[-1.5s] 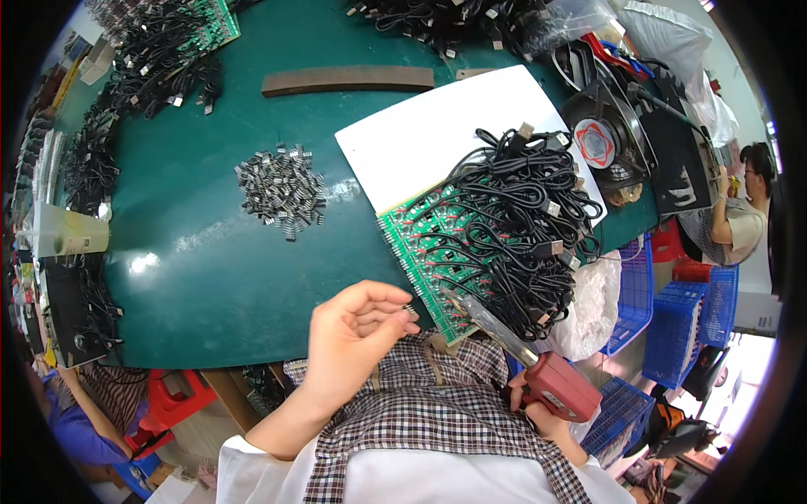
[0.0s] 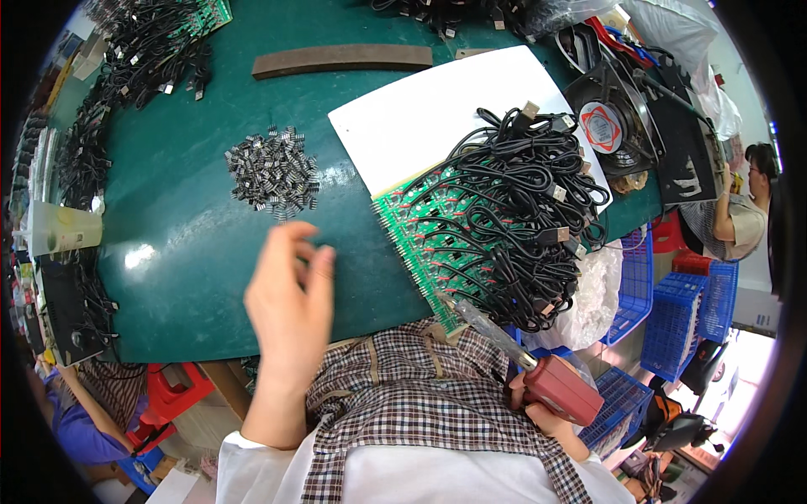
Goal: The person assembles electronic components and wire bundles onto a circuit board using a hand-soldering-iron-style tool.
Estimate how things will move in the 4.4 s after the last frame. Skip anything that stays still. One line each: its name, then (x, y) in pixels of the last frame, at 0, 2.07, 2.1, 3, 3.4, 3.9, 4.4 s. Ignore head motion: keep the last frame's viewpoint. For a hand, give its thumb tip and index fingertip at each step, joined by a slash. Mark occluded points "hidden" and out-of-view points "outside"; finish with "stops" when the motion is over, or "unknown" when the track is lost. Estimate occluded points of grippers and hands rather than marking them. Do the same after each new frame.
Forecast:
left hand: (327, 260)/(312, 234) (421, 307)/(405, 291) (421, 307)/(405, 291) (414, 305)/(399, 290) (280, 221)/(270, 207) (272, 225)/(268, 215) (276, 234)/(279, 221)

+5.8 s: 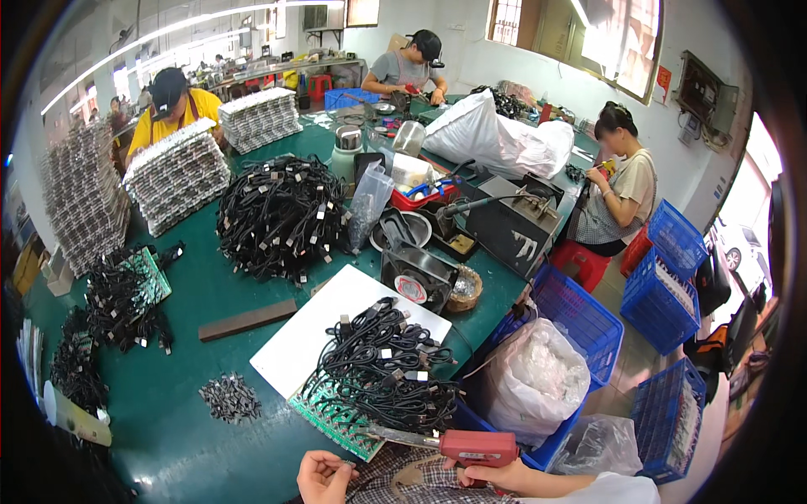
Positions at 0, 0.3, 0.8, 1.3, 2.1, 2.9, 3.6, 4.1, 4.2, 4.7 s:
red soldering gun: (462, 446) (480, 444) (485, 448) (486, 457) (491, 452) (494, 452) (495, 459) (500, 454) (500, 457) (514, 446)
small metal pin connector: (349, 464) (344, 460) (315, 456) (342, 460) (360, 450) (361, 450) (359, 449) hidden hidden hidden
left hand: (348, 466)/(339, 459) (340, 461)/(324, 459) (313, 459)/(302, 457) (339, 461)/(323, 455) (358, 454)/(338, 442) (359, 454)/(337, 443) (358, 454)/(337, 440) (237, 430)/(221, 415) (234, 427)/(224, 417) (239, 427)/(231, 423)
right hand: (462, 472)/(449, 453) (474, 476)/(460, 447) (478, 483)/(468, 452) (477, 487)/(472, 452) (482, 488)/(471, 459) (486, 484)/(475, 454) (489, 493)/(480, 459) (487, 488)/(484, 460) (491, 491)/(485, 458) (497, 477)/(492, 450)

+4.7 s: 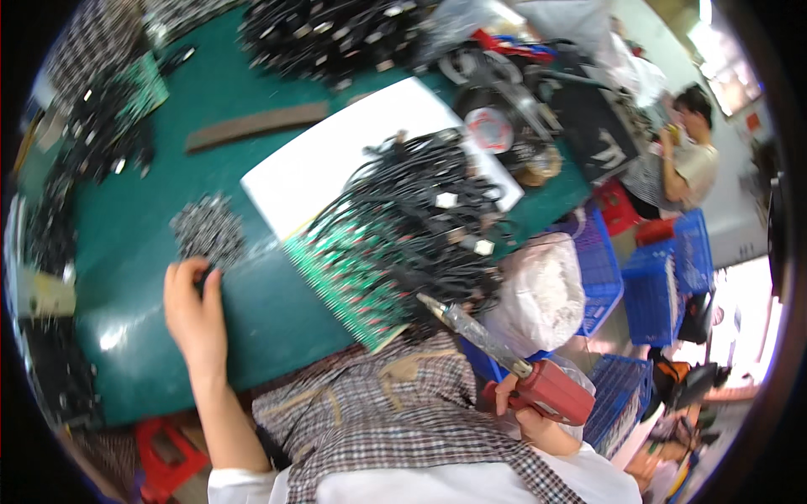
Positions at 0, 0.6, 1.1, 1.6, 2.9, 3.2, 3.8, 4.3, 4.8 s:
red soldering gun: (538, 383) (618, 242) (616, 286) (635, 329) (519, 386) (519, 386) (514, 383) (515, 391) (512, 393)
small metal pin connector: hidden hidden (220, 276) (276, 321) (370, 345) stops
left hand: (209, 278)/(201, 272) (205, 286)/(197, 289) (218, 283)/(208, 282) (268, 324)/(270, 314) (365, 348)/(348, 332) stops
right hand: (509, 416)/(511, 376) (593, 259)/(595, 244) (591, 306)/(604, 285) (602, 367)/(618, 317) (500, 428)/(490, 394) (495, 427)/(492, 389) (493, 425)/(489, 396) (489, 432)/(495, 385) (491, 430)/(494, 383)

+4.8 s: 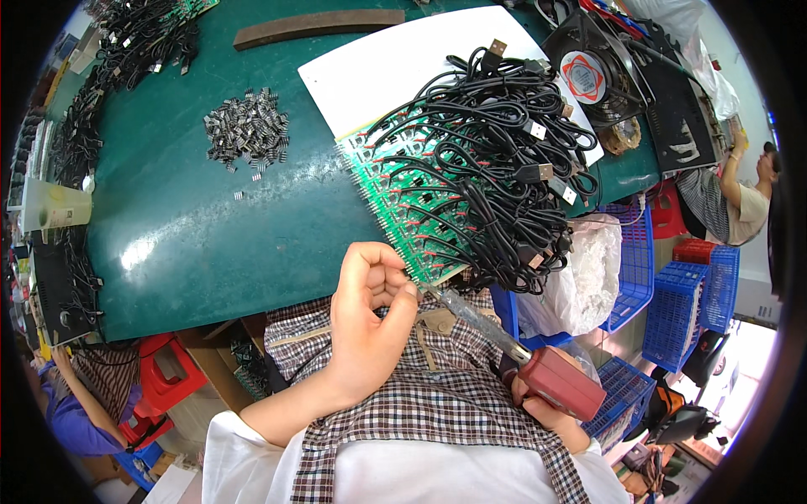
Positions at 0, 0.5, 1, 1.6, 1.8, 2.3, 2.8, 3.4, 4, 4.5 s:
red soldering gun: (542, 370) (538, 374) (547, 369) (598, 358) (600, 358) (643, 378) (497, 64) (499, 61) (501, 61) (704, 162)
green circuit board panel with black USB cables: (435, 189) (435, 189) (435, 189) (435, 189) (436, 190) (410, 205) (395, 223) (393, 222) (386, 233) (451, 259)
left hand: (410, 289)/(398, 264) (410, 290)/(398, 262) (409, 288)/(395, 261) (382, 197)/(320, 136) (387, 205)/(327, 135) (353, 230)/(307, 164) (370, 224)/(374, 188) (376, 215)/(384, 182) (369, 237)/(378, 201) (433, 219)/(479, 205)
right hand: (510, 406)/(526, 354) (507, 408)/(530, 359) (509, 407)/(529, 361) (566, 397)/(555, 352) (565, 395)/(575, 342) (592, 422)/(631, 347) (534, 84)/(462, 69) (530, 84)/(465, 64) (534, 83)/(467, 64) (715, 196)/(681, 132)

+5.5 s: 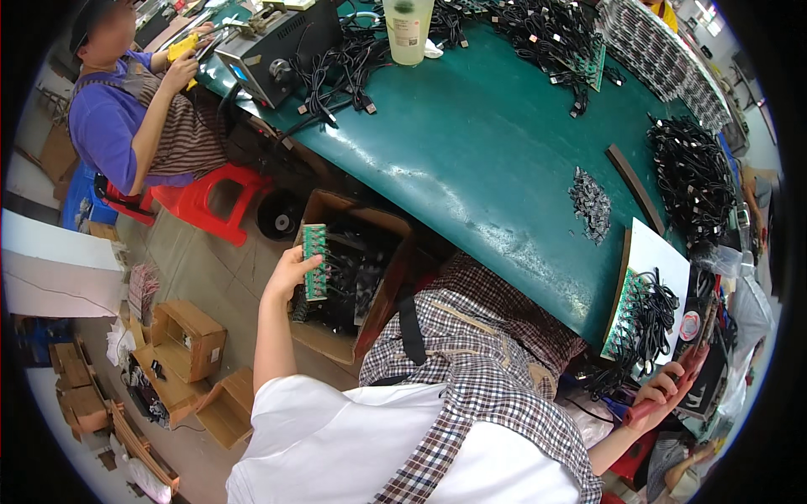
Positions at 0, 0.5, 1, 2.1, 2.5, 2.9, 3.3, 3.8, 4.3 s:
red soldering gun: (691, 362) (692, 361) (687, 378) (651, 404) (639, 399) (643, 387) (636, 386) (633, 382) (611, 397)
green circuit board panel with black USB cables: (323, 265) (330, 281) (330, 281) hidden hidden hidden hidden hidden hidden
small metal pin connector: hidden hidden hidden (566, 232) (564, 237) (567, 236) (596, 264) (613, 280) (614, 280)
left hand: (323, 258)/(325, 256) (311, 302)/(304, 295) (307, 293)/(297, 287) (581, 353)/(608, 337) (555, 234)/(558, 229) (556, 234)/(561, 231) (585, 264)/(591, 261) (604, 281)/(611, 268) (603, 283)/(612, 262)
right hand: (689, 382)/(691, 352) (687, 383)/(688, 358) (687, 391)/(688, 361) (639, 429)/(637, 395) (619, 416)/(622, 386) (628, 403)/(622, 379) (626, 400)/(623, 377) (619, 395)/(619, 371) (585, 403)/(592, 386)

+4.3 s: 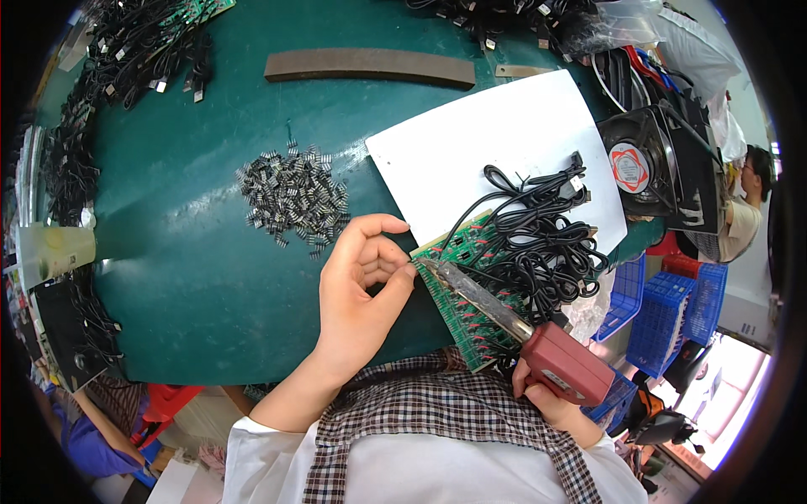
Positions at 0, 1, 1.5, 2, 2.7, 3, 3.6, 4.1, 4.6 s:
red soldering gun: (549, 349) (543, 357) (540, 358) (538, 358) (560, 359) (557, 359) (546, 365) stops
small metal pin connector: hidden hidden hidden hidden (314, 259) (370, 290) (419, 276) stops
left hand: (407, 270)/(400, 227) (408, 267)/(398, 223) (408, 265)/(396, 219) (403, 270)/(384, 222) (303, 264)/(298, 258) (360, 288)/(363, 271) (412, 280)/(397, 250) stops
right hand: (507, 389)/(514, 348) (503, 399)/(520, 350) (503, 401)/(520, 355) (505, 398)/(517, 355) (532, 402)/(534, 349) (516, 397)/(523, 359) (507, 399)/(515, 367) (504, 405)/(522, 353) (506, 406)/(523, 357)

